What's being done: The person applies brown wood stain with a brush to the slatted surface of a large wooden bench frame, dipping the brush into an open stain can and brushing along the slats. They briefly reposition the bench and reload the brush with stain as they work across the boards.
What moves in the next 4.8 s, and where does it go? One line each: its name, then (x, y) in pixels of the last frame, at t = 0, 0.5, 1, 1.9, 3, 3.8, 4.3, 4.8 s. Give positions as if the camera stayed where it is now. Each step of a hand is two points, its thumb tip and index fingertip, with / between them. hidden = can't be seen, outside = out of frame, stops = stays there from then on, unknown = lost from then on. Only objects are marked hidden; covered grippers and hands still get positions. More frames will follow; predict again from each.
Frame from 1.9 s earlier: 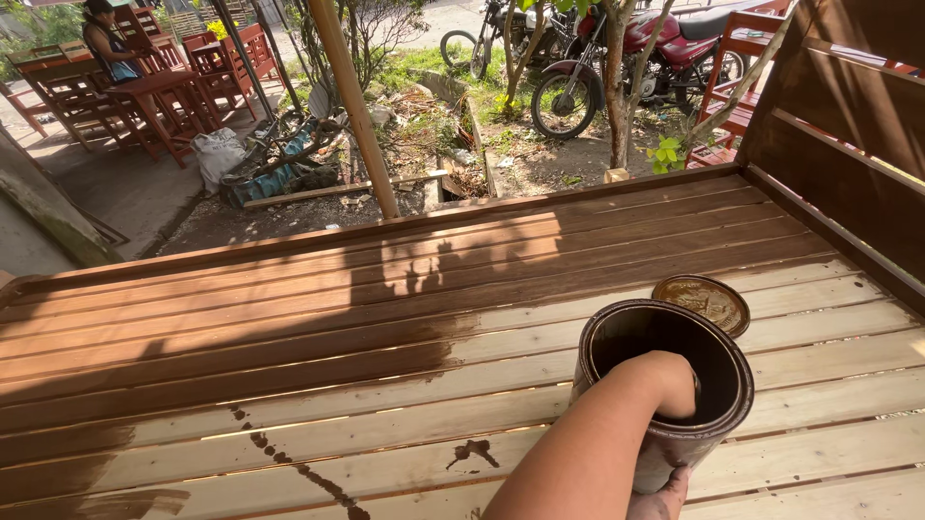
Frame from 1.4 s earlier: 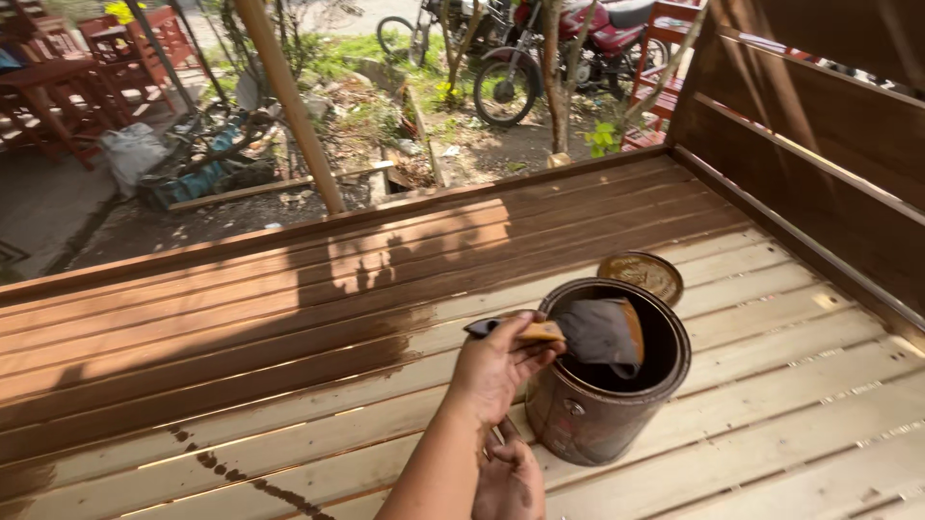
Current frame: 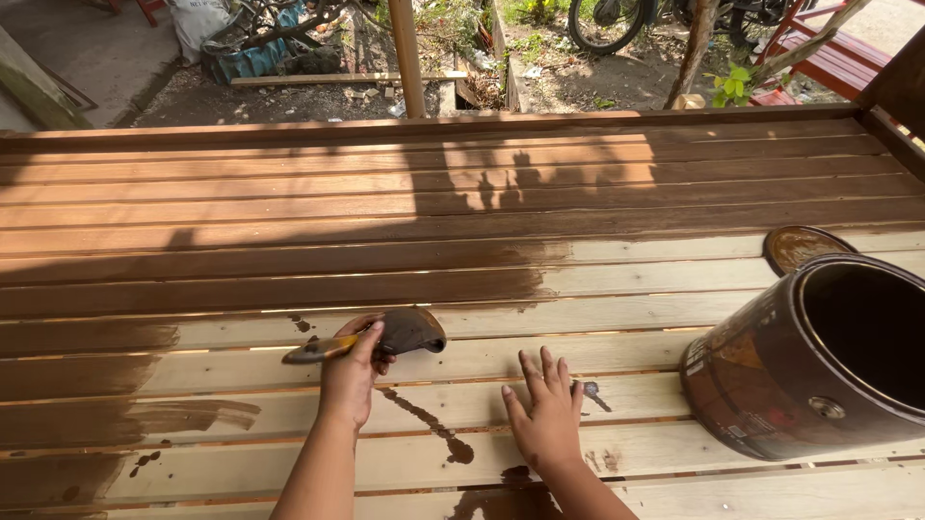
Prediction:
cloth-wrapped brush with yellow handle: (379, 338) (217, 342) (486, 330) (410, 350) (227, 330) (132, 333) (264, 329) (361, 325)
left hand: (382, 325)/(382, 315) (233, 333)/(225, 316) (497, 342)/(502, 335) (425, 353)/(423, 342) (244, 338)/(242, 334) (146, 319)/(138, 326) (271, 316)/(266, 321) (382, 333)/(362, 317)
right hand: (508, 392)/(526, 356) (513, 384)/(554, 343) (523, 389)/(562, 352) (519, 365)/(571, 340) stops

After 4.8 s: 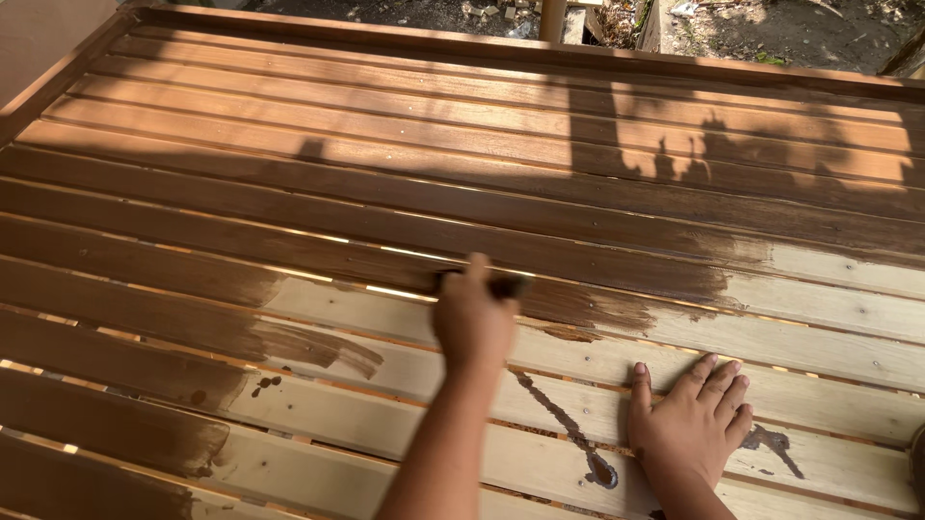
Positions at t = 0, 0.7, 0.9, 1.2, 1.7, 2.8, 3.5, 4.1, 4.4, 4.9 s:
cloth-wrapped brush with yellow handle: (484, 285) (242, 211) (338, 261) (582, 299) (214, 222) (445, 275) (462, 281) (423, 295) (620, 329) (447, 296)
left hand: (505, 299)/(486, 276) (249, 213)/(242, 220) (358, 262)/(357, 252) (592, 304)/(591, 299) (231, 224)/(230, 209) (457, 270)/(453, 258) (476, 288)/(479, 269) (431, 299)/(435, 282) (632, 348)/(639, 333) (460, 305)/(463, 283)
right hand: (642, 368)/(719, 355) (645, 371)/(723, 358) (646, 372)/(723, 359) (649, 371)/(725, 357) (649, 377)/(727, 361) (641, 398)/(712, 371) (623, 399)/(719, 374) (615, 400)/(713, 378) (616, 401)/(717, 377) (616, 396)/(723, 373)

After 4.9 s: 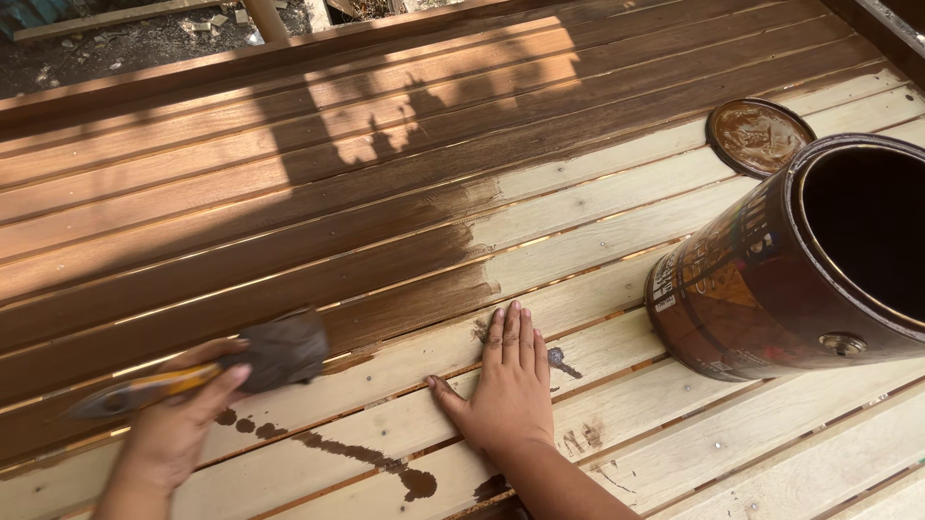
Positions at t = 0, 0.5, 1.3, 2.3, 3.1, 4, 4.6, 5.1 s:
cloth-wrapped brush with yellow handle: (228, 368) (283, 346) (512, 259) (337, 318) outside (152, 353) outside (433, 298)
left hand: (248, 369)/(245, 343) (298, 353)/(295, 327) (510, 274)/(507, 255) (365, 319)/(361, 319) outside (165, 355)/(168, 333) outside (449, 305)/(452, 292)
right hand: (429, 373)/(506, 301) (432, 372)/(506, 301) (451, 370)/(494, 304) (450, 353)/(524, 290) (447, 353)/(522, 286) (443, 354)/(519, 286) (436, 360)/(516, 291) (455, 358)/(517, 292)

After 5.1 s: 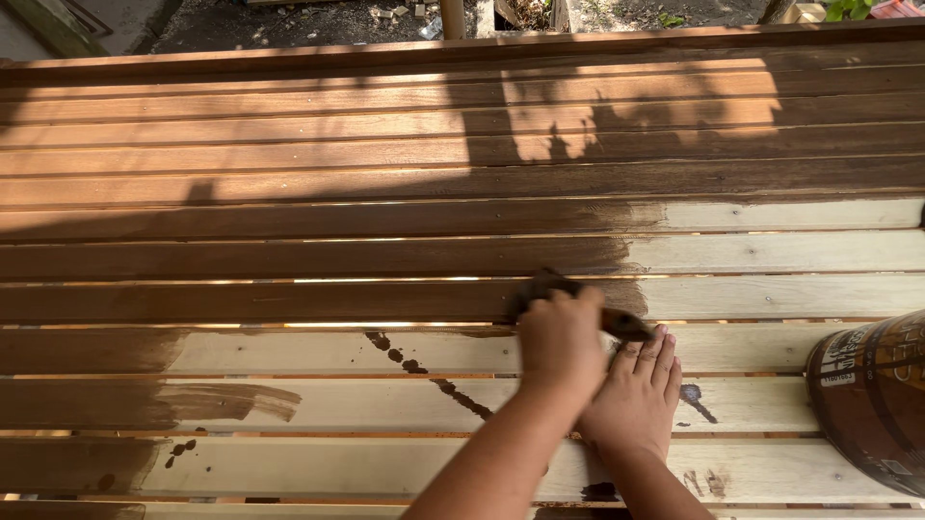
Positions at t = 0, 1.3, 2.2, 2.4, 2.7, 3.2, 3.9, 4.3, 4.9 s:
cloth-wrapped brush with yellow handle: (571, 306) (682, 315) (907, 334) (901, 337) outside (856, 306) (454, 321) (230, 345) (517, 345)
left hand: (586, 317)/(592, 306) (727, 324)/(721, 297) (869, 358)/(877, 347) (862, 369)/(852, 351) outside (832, 304)/(825, 273) (440, 318)/(431, 304) (232, 333)/(224, 319) (540, 356)/(541, 351)
right hand: (566, 370)/(649, 327) (852, 464)/outside outside outside outside outside (669, 413)/(675, 397) (591, 397)/(605, 361) (614, 385)/(624, 365)

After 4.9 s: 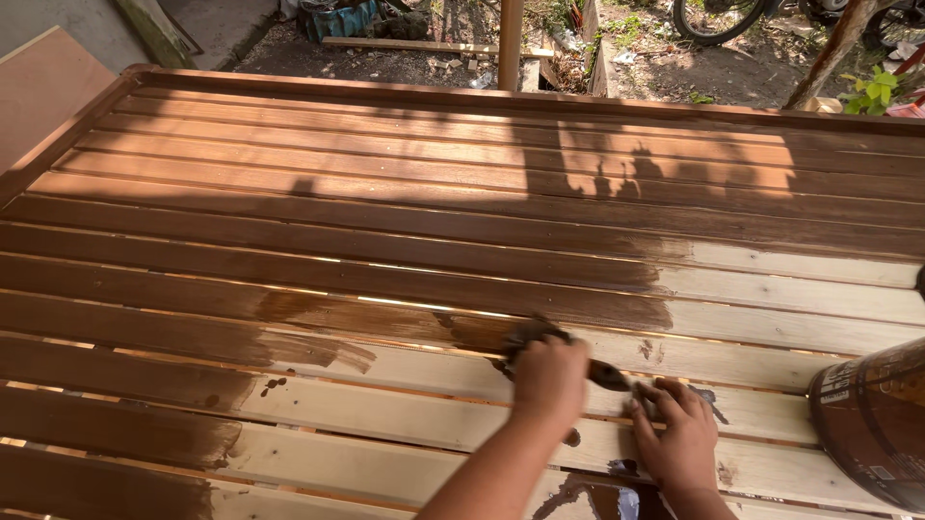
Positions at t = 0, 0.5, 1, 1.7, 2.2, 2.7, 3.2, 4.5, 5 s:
cloth-wrapped brush with yellow handle: (552, 354) (284, 321) (465, 337) (399, 325) (410, 334) (452, 327) (494, 331) (483, 336) (317, 311)
left hand: (572, 366)/(573, 361) (300, 313)/(289, 303) (491, 347)/(489, 341) (408, 319)/(402, 311) (422, 330)/(418, 317) (468, 327)/(464, 316) (499, 333)/(496, 326) (492, 338)/(485, 328) (326, 334)/(327, 301)
right hand: (635, 404)/(645, 387) (636, 413)/(647, 394) (645, 407)/(653, 385) (650, 412)/(703, 387) (654, 411)/(707, 385) (655, 414)/(706, 388) (655, 414)/(707, 387) (661, 413)/(711, 387) (659, 400)/(719, 385)

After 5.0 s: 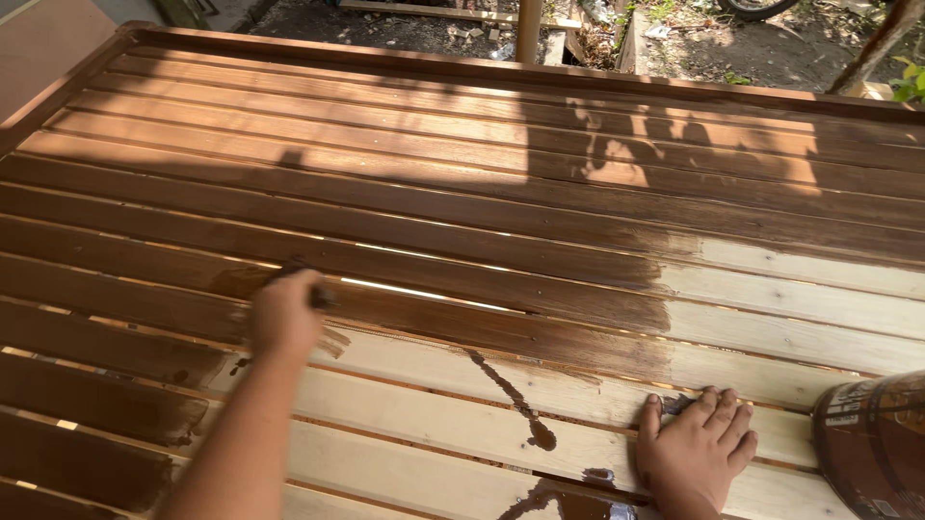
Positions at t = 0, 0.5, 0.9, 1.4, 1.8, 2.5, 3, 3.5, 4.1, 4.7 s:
cloth-wrapped brush with yellow handle: (306, 286) (415, 288) (200, 248) (546, 306) (316, 306) (546, 348) (329, 308) (210, 296) (590, 406) (270, 325)
left hand: (314, 310)/(317, 276) (427, 270)/(418, 267) (206, 234)/(195, 241) (560, 300)/(549, 308) (330, 304)/(320, 291) (563, 346)/(558, 349) (335, 326)/(340, 313) (209, 308)/(222, 292) (586, 444)/(620, 438) (263, 350)/(279, 336)
right hand: (655, 399)/(720, 389) (664, 396)/(732, 386) (670, 400)/(737, 391) (669, 397)/(735, 385) (668, 397)/(737, 386) (665, 394)/(733, 383) (673, 400)/(742, 388) (669, 407)/(736, 398) (659, 405)/(720, 396) (672, 404)/(727, 394)

